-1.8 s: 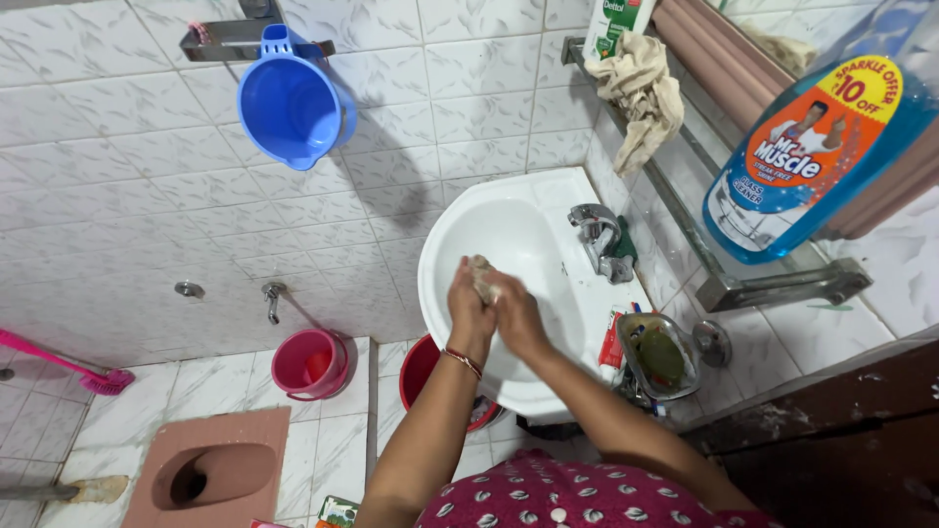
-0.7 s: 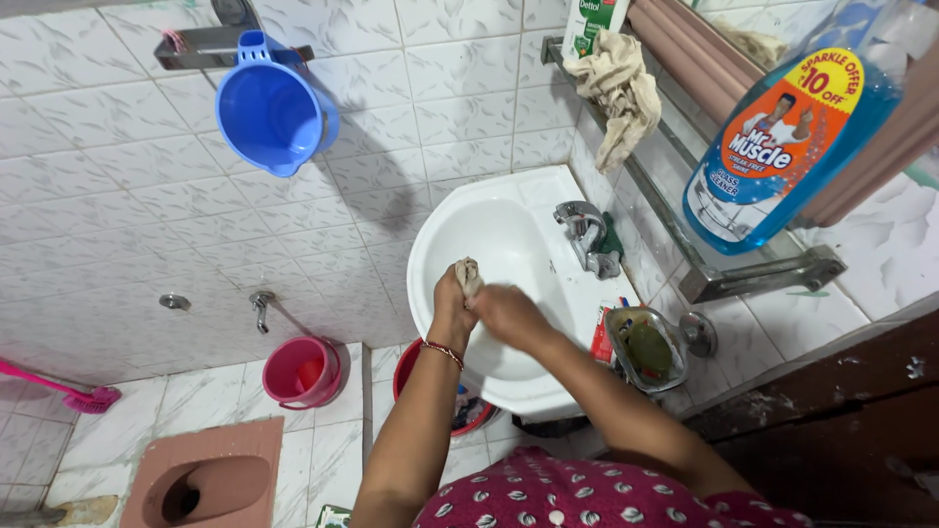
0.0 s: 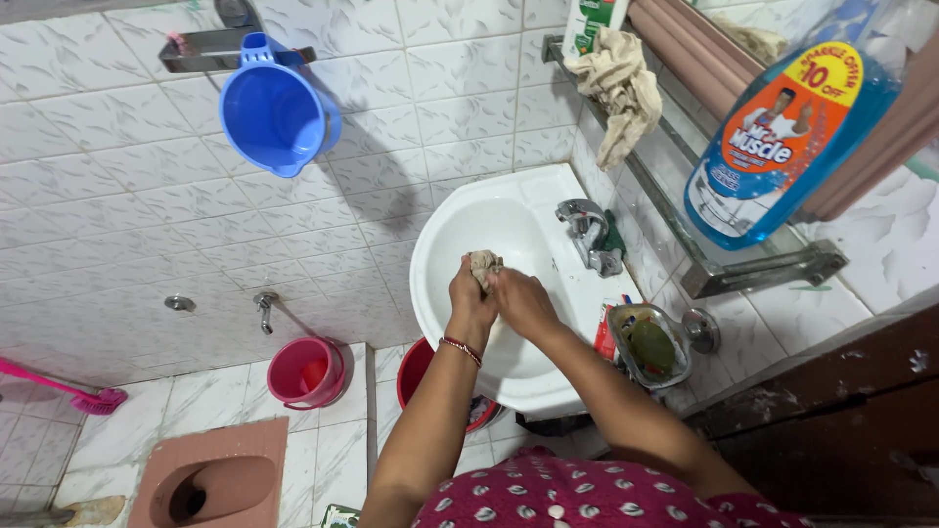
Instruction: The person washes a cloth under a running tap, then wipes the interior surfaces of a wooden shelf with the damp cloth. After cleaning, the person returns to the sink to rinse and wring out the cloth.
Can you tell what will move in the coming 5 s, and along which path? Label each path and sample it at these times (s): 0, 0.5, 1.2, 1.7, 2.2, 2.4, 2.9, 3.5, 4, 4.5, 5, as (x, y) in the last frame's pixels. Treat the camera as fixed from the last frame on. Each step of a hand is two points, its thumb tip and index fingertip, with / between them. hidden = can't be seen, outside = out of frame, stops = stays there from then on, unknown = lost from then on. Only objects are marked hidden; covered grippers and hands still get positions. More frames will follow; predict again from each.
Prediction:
small beige washcloth: (484, 268) (504, 286) (561, 288) (571, 274) (514, 284) (498, 276) (501, 250) (512, 267) (530, 276) (537, 244) (546, 230)
chrome tap knob: (606, 261) (606, 261) (606, 261) (606, 261) (606, 261) (606, 261) (606, 261) (606, 261) (606, 261) (592, 257) (599, 243)
left hand: (464, 256)/(480, 253) (483, 255)/(502, 259) (556, 259)/(567, 267) (558, 263)/(562, 260) (500, 270)/(508, 278) (521, 286)/(521, 283) (509, 271)/(507, 271) (509, 278)/(507, 274) (514, 291)/(513, 289) (538, 249)/(522, 242) (555, 221)/(539, 226)
right hand: (494, 279)/(500, 290) (503, 276)/(504, 280) (588, 293)/(593, 288) (604, 291)/(607, 274) (519, 250)/(520, 251) (482, 260)/(480, 247) (491, 223)/(484, 221) (511, 224)/(511, 237) (529, 241)/(533, 251) (590, 260)/(600, 254) (604, 247)/(601, 246)

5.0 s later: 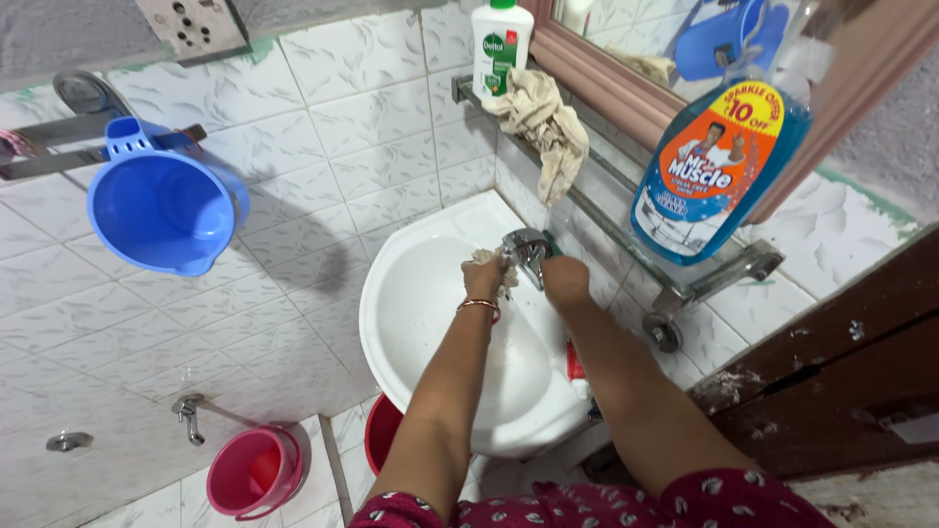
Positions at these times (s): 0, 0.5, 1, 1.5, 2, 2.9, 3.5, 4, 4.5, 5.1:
small beige washcloth: (494, 268) (484, 259) (453, 277) (486, 270) (507, 329) (480, 319) (478, 295) (497, 318) (488, 301) (489, 308)
left hand: (502, 258)/(486, 265) (478, 247)/(474, 257) (440, 275)/(442, 278) (495, 263)/(489, 271) (510, 278)/(495, 282) (452, 277)/(459, 279) (444, 268)/(452, 272) (485, 281)/(491, 282) (480, 253)/(484, 261) (493, 298)/(486, 279)
right hand: (554, 276)/(551, 275) (492, 279)/(493, 283) (477, 253)/(474, 259) (517, 286)/(518, 283) (555, 283)/(559, 282) (489, 269)/(481, 274) (489, 270)/(492, 271) (489, 272)/(488, 276) (494, 315)/(494, 297) (496, 256)/(495, 249)

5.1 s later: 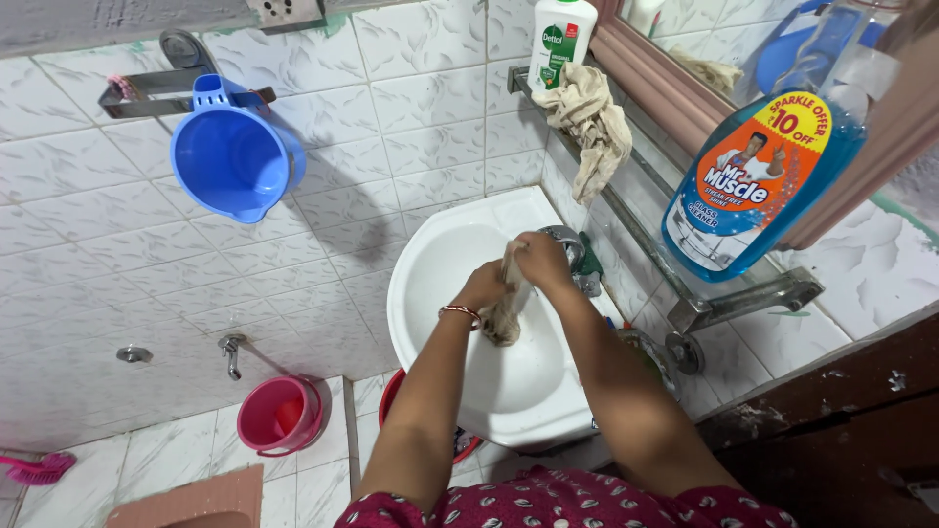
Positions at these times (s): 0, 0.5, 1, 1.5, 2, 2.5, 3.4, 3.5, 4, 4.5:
small beige washcloth: (506, 298) (510, 311) (500, 260) (489, 264) (506, 298) (509, 297) (511, 286) (504, 287) (518, 280) (499, 284)
left hand: (513, 289)/(509, 269) (506, 270)/(506, 266) (489, 212)/(500, 233) (469, 227)/(488, 243) (485, 300)/(477, 304) (495, 274)/(506, 291) (508, 256)/(510, 265) (499, 257)/(502, 268) (519, 251)/(517, 255) (486, 261)/(499, 278)
right hand: (519, 247)/(518, 240) (540, 295)/(544, 297) (515, 283)/(510, 275) (514, 278)/(506, 272) (529, 265)/(522, 260) (525, 273)/(515, 267) (513, 265)/(506, 265) (514, 262)/(510, 260) (529, 259)/(516, 267) (511, 252)/(513, 251)

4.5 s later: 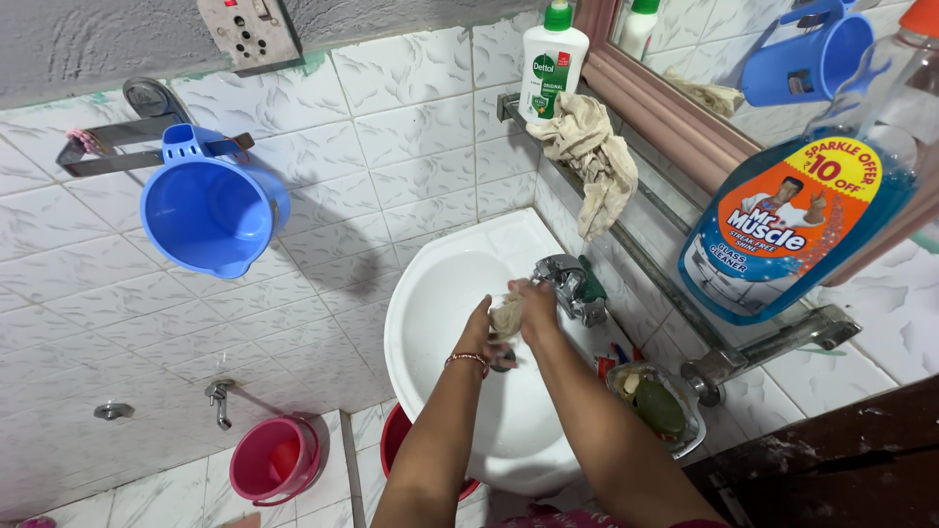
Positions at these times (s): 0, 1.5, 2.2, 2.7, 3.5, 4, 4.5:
small beige washcloth: (505, 318) (564, 314) (542, 330) (519, 327) (493, 349) (484, 360) (398, 412)
chrome tap knob: (591, 311) (601, 306) (610, 320) (603, 352) stops
left hand: (490, 295)/(504, 310) (568, 300)/(565, 285) (547, 315)/(545, 299) (508, 312)/(503, 314) (506, 366)/(499, 361) (490, 374)/(482, 378) (379, 415)/(371, 410)
right hand: (517, 284)/(518, 283) (594, 300)/(599, 310) (601, 307)/(604, 320) (539, 305)/(512, 308) (473, 309)/(466, 316) (472, 300)/(479, 327) (370, 380)/(376, 387)

